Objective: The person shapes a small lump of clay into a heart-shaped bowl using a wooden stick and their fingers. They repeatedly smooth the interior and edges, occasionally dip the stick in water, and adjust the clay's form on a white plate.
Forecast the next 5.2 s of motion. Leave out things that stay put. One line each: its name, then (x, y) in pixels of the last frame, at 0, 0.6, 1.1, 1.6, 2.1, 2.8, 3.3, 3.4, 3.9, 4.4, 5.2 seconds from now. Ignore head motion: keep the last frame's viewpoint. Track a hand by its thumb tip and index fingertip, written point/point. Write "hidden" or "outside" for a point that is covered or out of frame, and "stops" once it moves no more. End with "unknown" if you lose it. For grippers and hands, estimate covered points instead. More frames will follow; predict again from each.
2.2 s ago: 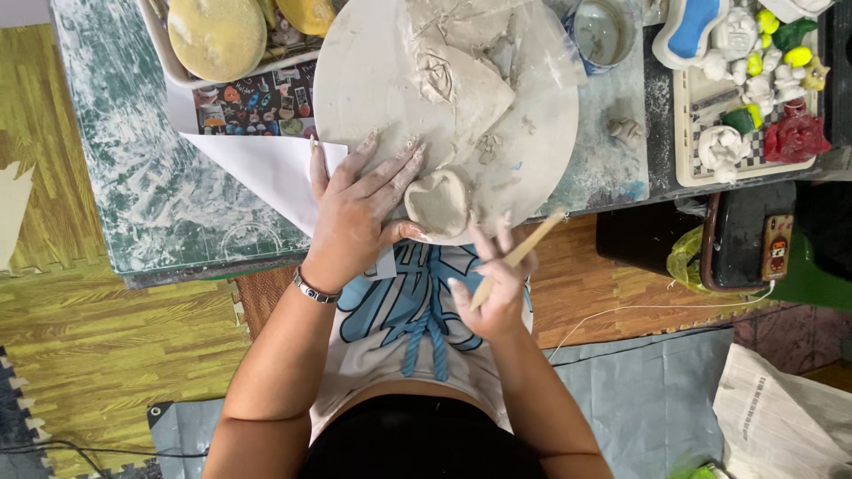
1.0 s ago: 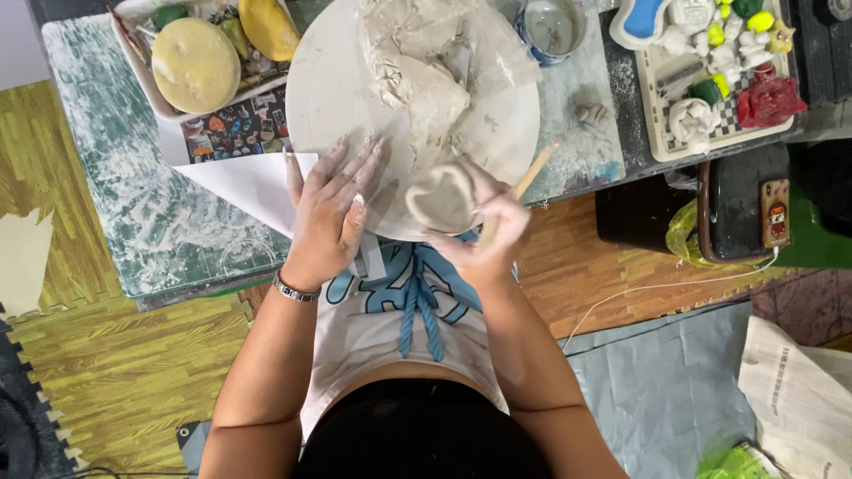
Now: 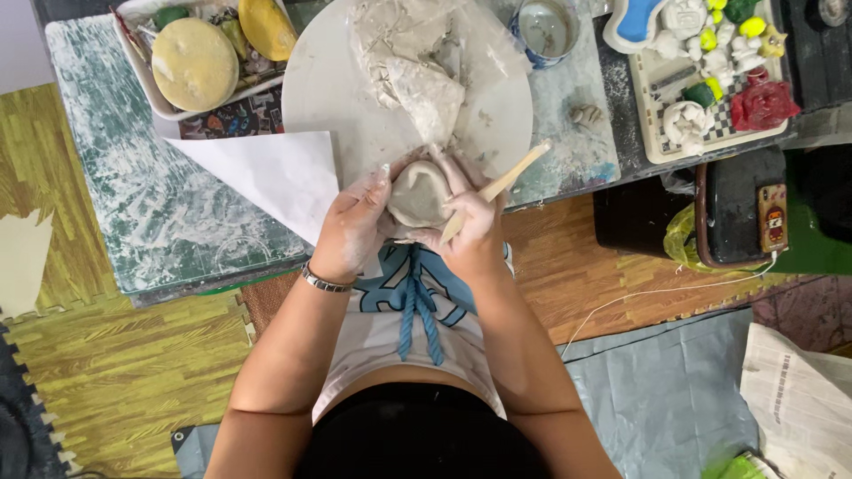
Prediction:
heart-shaped clay bowl: (419, 196) (422, 195) (424, 195) (430, 194) (428, 201) (427, 216) (434, 218) (438, 210) (489, 188) (480, 187) (418, 177)
wooden sculpting stick: (495, 189) (496, 177) (494, 179) (505, 181) (497, 170) (506, 162) (517, 173) (509, 183) (557, 193) (546, 187) (496, 175)
paper sheet with printed photo collage: (260, 166) (260, 166) (260, 166) (260, 166) (260, 166) (260, 166) (260, 166) (260, 166) (260, 166) (260, 166) (242, 172)
clay lump in plastic wrap: (413, 69) (413, 69) (413, 69) (413, 69) (413, 69) (413, 69) (413, 69) (413, 69) (413, 69) (401, 45) (409, 70)
left hand: (381, 178)/(412, 161) (390, 176)/(421, 166) (388, 168)/(427, 169) (394, 170)/(427, 161) (395, 178)/(427, 168) (397, 179)/(428, 176) (405, 179)/(436, 176) (405, 181)/(437, 172) (418, 193)/(448, 150) (467, 111)/(459, 69) (320, 217)/(264, 172)
right hand: (400, 236)/(458, 200) (413, 237)/(464, 198) (409, 236)/(462, 195) (415, 242)/(473, 196) (457, 193)/(477, 180) (467, 210)/(483, 192) (453, 256)/(492, 200) (430, 260)/(481, 205) (456, 206)/(528, 193) (452, 207)/(508, 191) (410, 230)/(459, 184)

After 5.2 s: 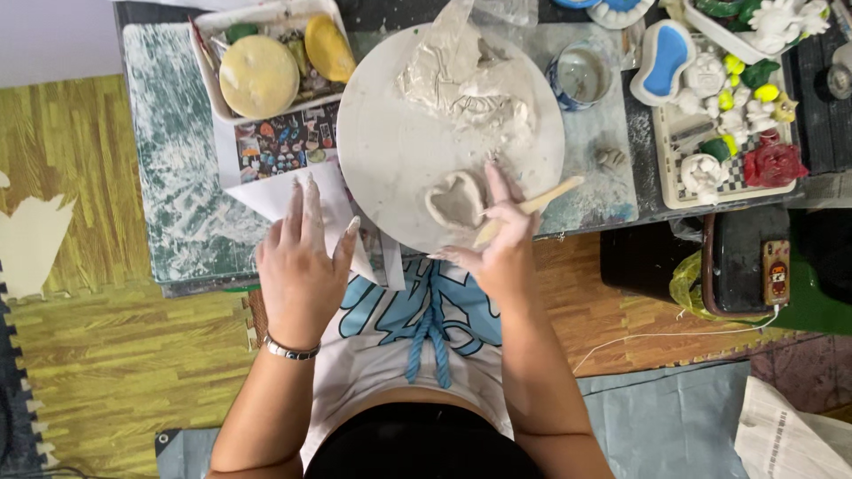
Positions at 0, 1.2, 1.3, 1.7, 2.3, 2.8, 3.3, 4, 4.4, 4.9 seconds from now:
wooden sculpting stick: (528, 208) (529, 214) (528, 211) (518, 196) (541, 181) (548, 182) (539, 182) stops
paper sheet with printed photo collage: (293, 180) (297, 196) stops
left hand: (354, 229)/(308, 180) (294, 272)/(275, 276) (284, 274)/(264, 276) (229, 196)/(225, 218) (213, 199)/(229, 197) stops
right hand: (438, 251)/(493, 212) (448, 241)/(493, 216) (448, 239)/(494, 216) (432, 222)/(474, 205) (480, 206)/(509, 188) (489, 188)/(514, 189) (487, 188)/(506, 189) (483, 190)/(503, 191) (484, 191)/(503, 190) (491, 190)/(505, 188)

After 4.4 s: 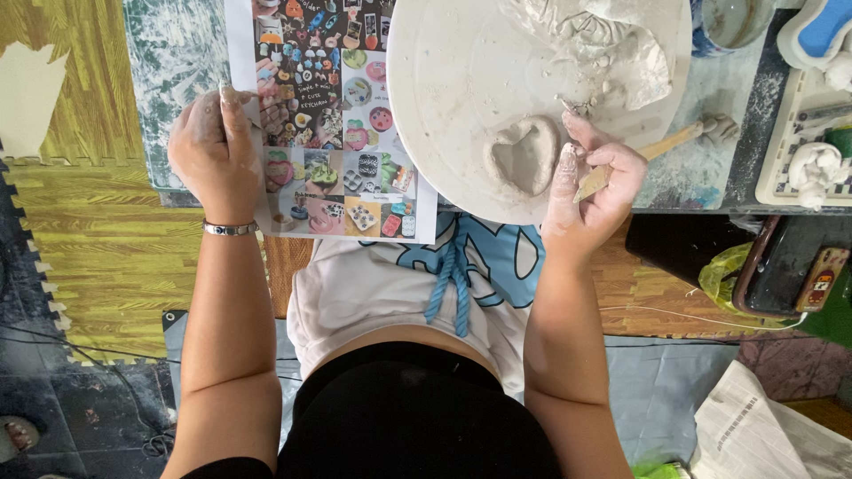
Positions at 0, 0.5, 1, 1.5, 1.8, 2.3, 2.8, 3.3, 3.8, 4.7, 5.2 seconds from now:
heart-shaped clay bowl: (520, 156) (520, 156) (520, 156) (520, 156) (520, 156) (520, 156) (514, 151) (511, 150) (511, 154) (505, 166) (514, 160)
wooden sculpting stick: (639, 158) (638, 159) (636, 159) (634, 159) (636, 158) (641, 193) (604, 183) (595, 182) (600, 185) (591, 191) (595, 184)
left hand: (224, 96)/(243, 101) (223, 96)/(242, 100) (223, 94)/(238, 100) (223, 96)/(240, 105) (221, 101)/(241, 109) (352, 155)/(336, 130) (502, 174)/(480, 95) (494, 171)/(495, 111) (497, 170)/(498, 103) (499, 208)/(514, 129) (489, 204)/(488, 102)
right hand: (568, 150)/(593, 154) (577, 150)/(596, 152) (572, 152)/(593, 154) (570, 151)/(589, 152) (571, 152)/(589, 153) (575, 174)/(602, 181) (520, 183)/(551, 181) (507, 184)/(540, 178) (518, 179)/(550, 174) (503, 193)/(545, 187) (484, 194)/(558, 176)

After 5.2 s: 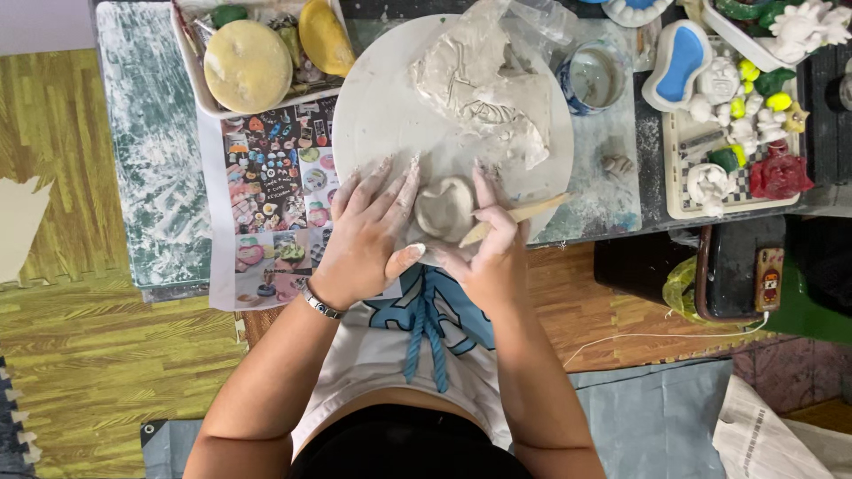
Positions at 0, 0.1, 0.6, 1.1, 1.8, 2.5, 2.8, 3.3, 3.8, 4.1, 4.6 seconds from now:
wooden sculpting stick: (514, 217) (508, 216) (508, 217) (500, 210) (504, 214) (487, 254) (469, 246) (473, 246) (504, 253) (494, 253) (500, 266)
left hand: (429, 247)/(413, 168) (429, 246)/(417, 168) (437, 249)/(431, 179) (435, 252)/(414, 169) (441, 256)/(433, 178) (432, 247)/(420, 172) stops
right hand: (428, 240)/(480, 216) (423, 241)/(474, 213) (430, 244)/(471, 219) (439, 233)/(461, 211) (445, 229)/(470, 213) (503, 281)/(483, 259) (476, 258)/(464, 247) (478, 260)/(468, 245) (546, 267)/(503, 265) (548, 249)/(501, 261) (527, 270)/(501, 278)

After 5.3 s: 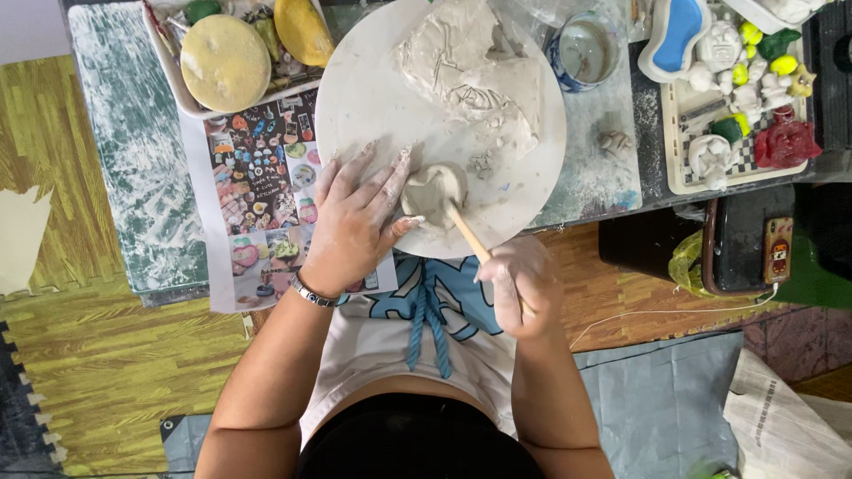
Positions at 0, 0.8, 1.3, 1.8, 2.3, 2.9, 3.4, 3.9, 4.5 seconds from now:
wooden sculpting stick: (485, 257) (483, 257) (466, 238) (520, 219) (496, 170) (495, 177) (512, 165) (467, 147) (467, 147)
left hand: (418, 223)/(406, 163) (419, 224)/(407, 161) (417, 226)/(407, 165) (413, 217)/(404, 156) (419, 226)/(405, 157) (419, 230)/(404, 159) (413, 219)/(407, 163) (417, 206)/(412, 170) (412, 193)/(415, 169)
right hand: (499, 264)/(490, 275) (487, 268)/(478, 272) (467, 258)/(468, 259) (527, 267)/(514, 243) (518, 185)/(513, 166) (510, 194)/(511, 175) (521, 195)/(543, 162) (433, 250)/(469, 177) (426, 239)/(464, 162)

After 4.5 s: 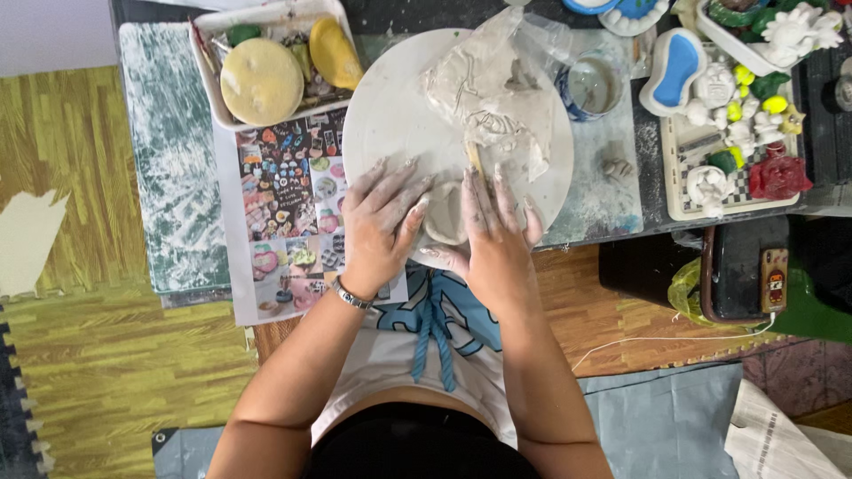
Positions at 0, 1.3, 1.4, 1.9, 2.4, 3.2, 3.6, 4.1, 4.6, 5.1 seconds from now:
wooden sculpting stick: (475, 160) (515, 173) (504, 162) (498, 131) outside (602, 152) (499, 228) (507, 225) (483, 236) (476, 241)
left hand: (421, 205)/(424, 183) (420, 208)/(430, 184) (421, 209)/(432, 184) (421, 215)/(429, 187) (422, 219)/(429, 186) (429, 224)/(419, 167) (436, 246)/(417, 158) (456, 244)/(437, 167) (457, 244)/(436, 167) (460, 250)/(416, 147)
right hand: (433, 250)/(471, 177) (547, 179)/(553, 172) (514, 161)/(523, 156) (504, 117)/(518, 121) outside (666, 163)/(649, 160) (527, 226)/(513, 224) (529, 230)/(518, 223) (486, 255)/(489, 245) (497, 261)/(491, 252)

